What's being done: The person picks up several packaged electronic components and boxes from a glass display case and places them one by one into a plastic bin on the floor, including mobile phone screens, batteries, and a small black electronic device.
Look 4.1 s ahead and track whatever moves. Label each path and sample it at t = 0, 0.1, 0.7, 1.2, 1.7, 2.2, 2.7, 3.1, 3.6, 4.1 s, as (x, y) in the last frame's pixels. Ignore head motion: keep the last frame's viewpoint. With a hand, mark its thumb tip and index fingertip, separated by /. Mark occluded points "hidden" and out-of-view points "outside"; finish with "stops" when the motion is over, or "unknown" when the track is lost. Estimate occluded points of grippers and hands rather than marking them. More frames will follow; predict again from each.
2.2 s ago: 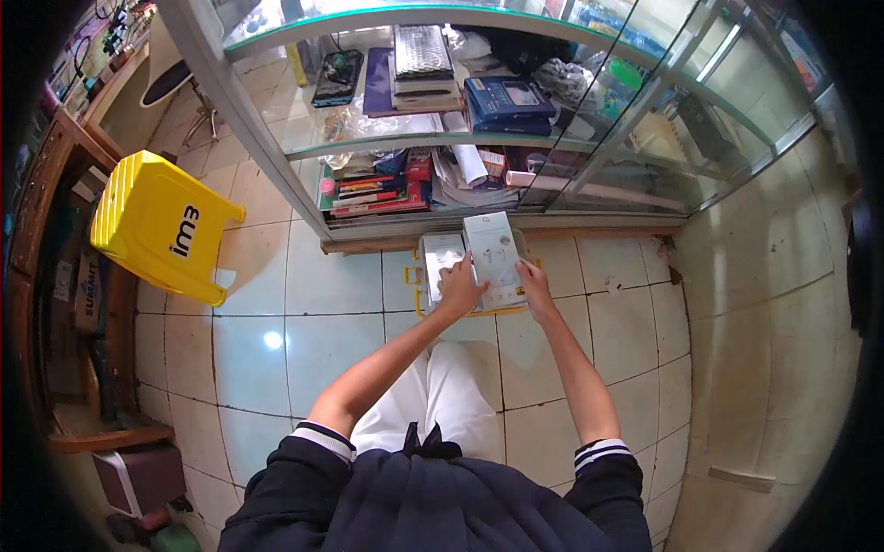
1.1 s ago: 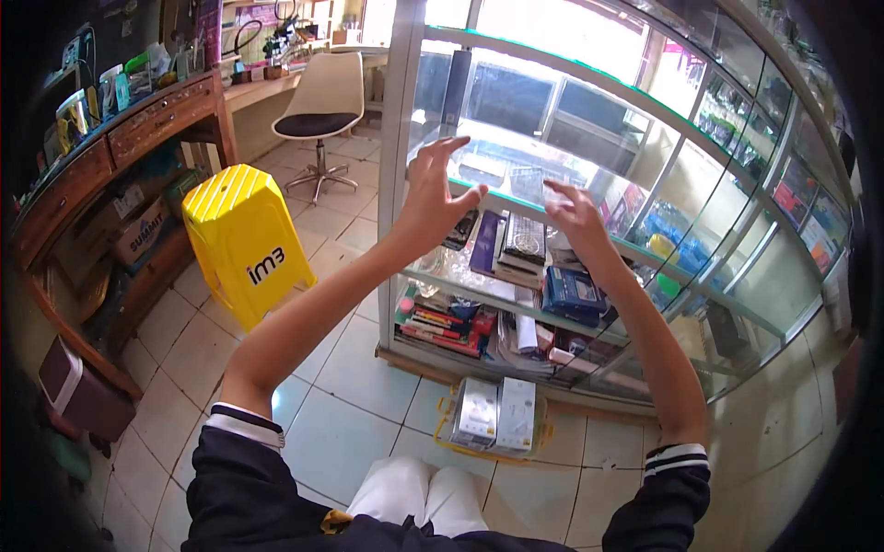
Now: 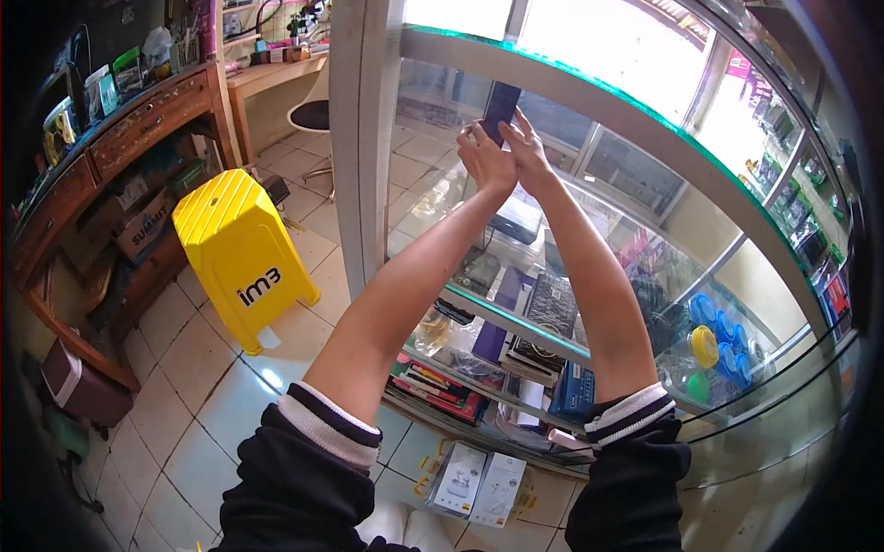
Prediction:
tall gray-white earbuds case box: (500, 110) (515, 118) (592, 261) (519, 499) (498, 484) (488, 478) (489, 488) (499, 513) outside hidden
small clear bin with yellow handles: (478, 487) (478, 487) (478, 487) (478, 487) (478, 487) (478, 487) (470, 486) (477, 509) outside outside
left hand: (505, 145)/(474, 122) (506, 144)/(486, 125) (536, 233)/(532, 194) (499, 485)/(505, 452) (484, 483)/(485, 463) (427, 449)/(417, 431) (431, 459)/(427, 447) (437, 474)/(437, 461) (502, 547)/(501, 524) outside
right hand: (500, 121)/(515, 106) (502, 128)/(521, 114) (635, 249)/(612, 244) (546, 513)/(536, 494) (514, 493)/(517, 484) (526, 492)/(545, 484) (517, 499)/(529, 492) (527, 525)/(537, 520) outside unknown

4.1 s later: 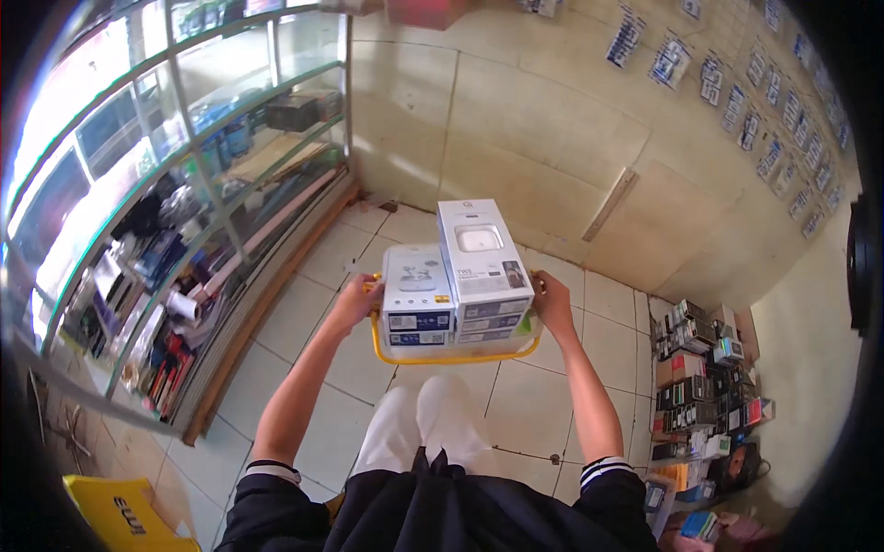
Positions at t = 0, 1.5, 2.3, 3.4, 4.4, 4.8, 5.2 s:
tall gray-white earbuds case box: (482, 255) (571, 326) (587, 311) hidden hidden hidden hidden
small clear bin with yellow handles: (456, 320) (549, 331) (561, 334) hidden hidden hidden hidden
left hand: (382, 283)/(375, 283) (520, 307)/(513, 300) (321, 409)/(314, 404) (313, 459)/(311, 455) (359, 509)/(350, 510) outside outside
right hand: (525, 288)/(533, 273) (588, 343)/(595, 337) (546, 424)/(550, 424) (361, 305)/(365, 305) (309, 370)/(313, 372) outside outside

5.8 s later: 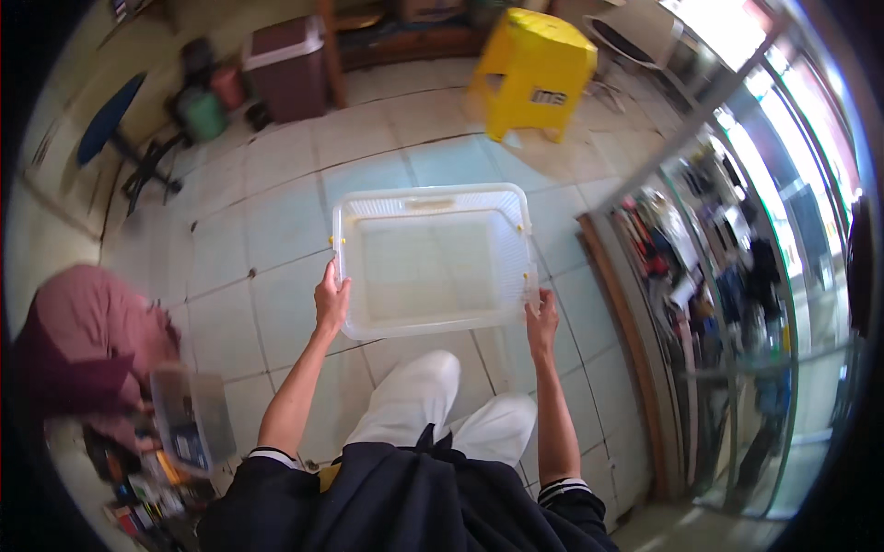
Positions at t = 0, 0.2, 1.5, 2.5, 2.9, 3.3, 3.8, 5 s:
large clear bin with yellow handles: (434, 262) (542, 289) (600, 334) (613, 337) stops
blue battery box: (733, 289) (733, 289) (733, 289) (733, 289) (732, 286) (729, 288) (593, 325) (624, 311)
left hand: (346, 279)/(335, 258) (455, 264)/(457, 239) (554, 280)/(562, 261) (687, 273)/(696, 265) (713, 288)/(718, 269) (706, 281)/(703, 268) (572, 325)/(569, 307) (708, 287)/(713, 267)
right hand: (524, 301)/(535, 290) (595, 347)/(599, 355) (616, 393)/(614, 401) (718, 304)/(732, 311) (728, 301)/(739, 308) (717, 318)/(726, 319) (586, 348)/(599, 346) (715, 307)/(732, 307)

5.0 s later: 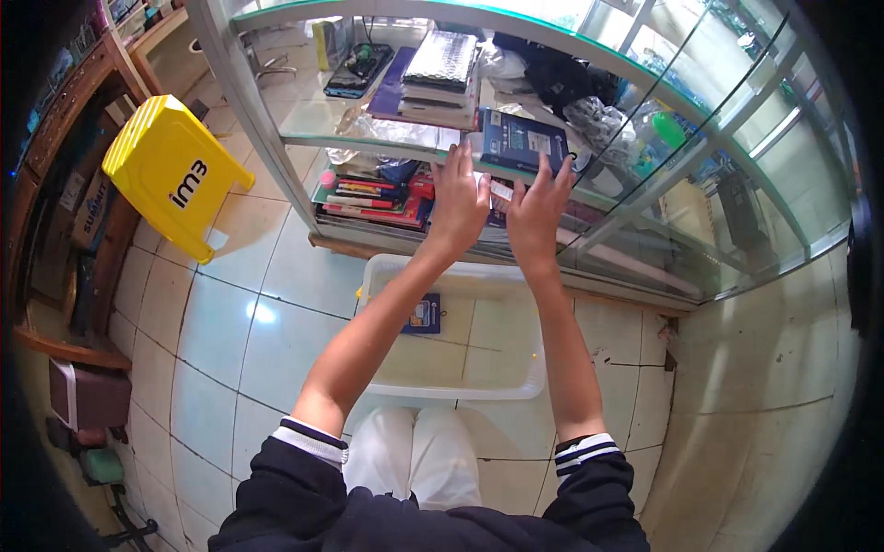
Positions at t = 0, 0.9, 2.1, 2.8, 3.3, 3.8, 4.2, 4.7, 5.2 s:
blue battery box: (525, 142) (504, 168) (415, 310) (401, 316) (401, 316) (401, 316) (401, 316) (401, 316) hidden
black screen package with round gold logo: (442, 59) (442, 59) (442, 59) (442, 59) (445, 62) (445, 60) (429, 146) (438, 334) (419, 316)
left hand: (486, 175)/(468, 143) (469, 161)/(450, 147) (419, 321)/(399, 317) (395, 151)/(391, 131) (421, 78)/(414, 72) (419, 87)/(412, 73) (404, 185)/(385, 147) (423, 336)/(417, 323) (407, 322)/(404, 317)
right hand: (522, 182)/(547, 155) (509, 216)/(521, 196) (433, 334)/(446, 314) (483, 174)/(482, 157) (463, 89)/(477, 83) (476, 89)/(482, 90) (489, 201)/(493, 184) (472, 336)/(470, 325) (447, 323)/(455, 311)

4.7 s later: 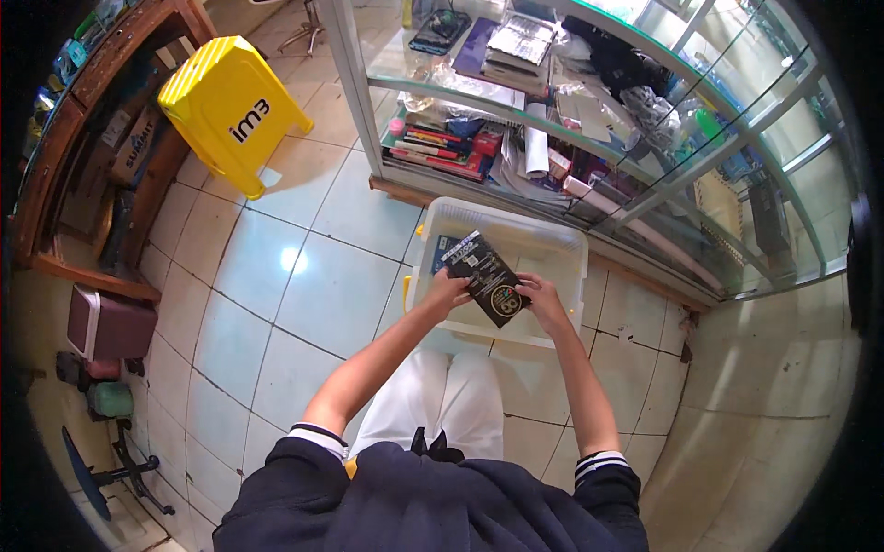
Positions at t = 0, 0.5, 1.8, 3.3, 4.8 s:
black screen package with round gold logo: (486, 279) (460, 271) (466, 249) hidden hidden
black OG screen package: (522, 39) (522, 39) (519, 38) (468, 262) (471, 240)
left hand: (471, 280)/(465, 269) (449, 273)/(447, 268) (486, 58)/(481, 46) (456, 268)/(462, 269) (504, 71)/(487, 59)
right hand: (517, 285)/(515, 276) (487, 279)/(495, 270) (536, 66)/(539, 67) (487, 271)/(500, 260) (562, 86)/(566, 81)

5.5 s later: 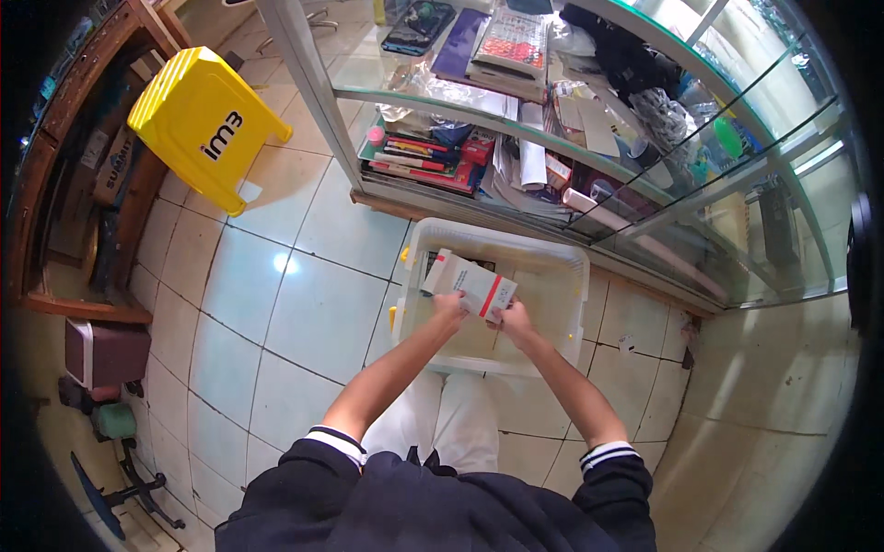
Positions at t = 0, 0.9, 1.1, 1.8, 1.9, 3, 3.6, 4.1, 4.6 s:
white box with red stripe: (470, 286) (456, 274) (456, 274) (456, 274) (456, 274) hidden hidden hidden hidden
white and orange Oppo screen box: (512, 40) (512, 40) (513, 44) (518, 66) (507, 117) (464, 276) stops
left hand: (466, 288)/(462, 286) (456, 76)/(455, 60) (476, 52)/(464, 41) (493, 95)/(474, 74) (478, 138)/(463, 123) (451, 281)/(449, 280) (448, 97)/(448, 68) (487, 65)/(476, 50) (485, 58)/(475, 48)
right hand: (491, 308)/(497, 296) (568, 125)/(565, 105) (548, 70)/(548, 65) (563, 96)/(557, 90) (568, 148)/(558, 134) (488, 278)/(492, 270) (562, 150)/(556, 128) (537, 82)/(532, 79) (533, 57)/(537, 56)

